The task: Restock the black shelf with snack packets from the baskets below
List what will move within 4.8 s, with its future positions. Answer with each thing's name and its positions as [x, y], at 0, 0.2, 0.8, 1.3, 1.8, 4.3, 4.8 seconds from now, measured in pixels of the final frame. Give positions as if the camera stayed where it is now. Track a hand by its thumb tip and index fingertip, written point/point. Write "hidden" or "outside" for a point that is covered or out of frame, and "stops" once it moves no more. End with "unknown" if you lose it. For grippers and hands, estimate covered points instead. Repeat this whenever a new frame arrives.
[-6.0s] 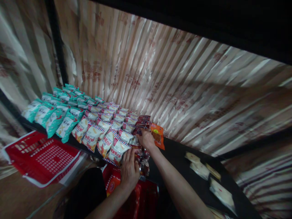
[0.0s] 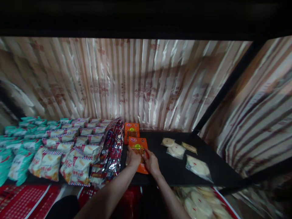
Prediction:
orange snack stick packet: [139, 153] [135, 143] [133, 137] stops
left hand: [139, 156]/[133, 148] [139, 147]/[137, 144] [137, 140]/[136, 138] [133, 140]/[131, 139] [134, 139]/[132, 138] unknown
right hand: [145, 154]/[144, 149] [140, 145]/[141, 141] [137, 139]/[136, 137] [137, 138]/[136, 136] [138, 138]/[137, 137] [121, 209]/[120, 201] unknown

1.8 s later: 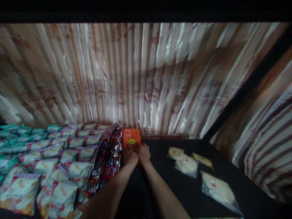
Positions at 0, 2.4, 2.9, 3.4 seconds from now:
right hand: [139, 148]/[137, 146] outside unknown

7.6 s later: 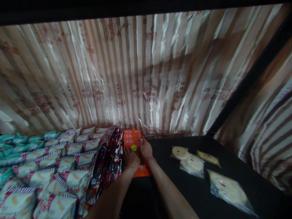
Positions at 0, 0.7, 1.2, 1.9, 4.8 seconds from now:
left hand: [134, 155]/[130, 149] [135, 155]/[130, 148] [140, 157]/[136, 150] outside/[152, 211] unknown
right hand: [141, 139]/[139, 140] [135, 143]/[136, 138] [145, 153]/[145, 149] [154, 210]/[145, 196] outside

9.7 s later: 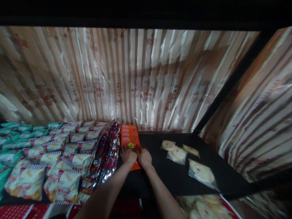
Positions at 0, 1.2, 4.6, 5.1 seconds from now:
left hand: [133, 151]/[130, 148] [133, 148]/[128, 143] unknown
right hand: [137, 149]/[137, 150] [138, 151]/[138, 148] outside outside

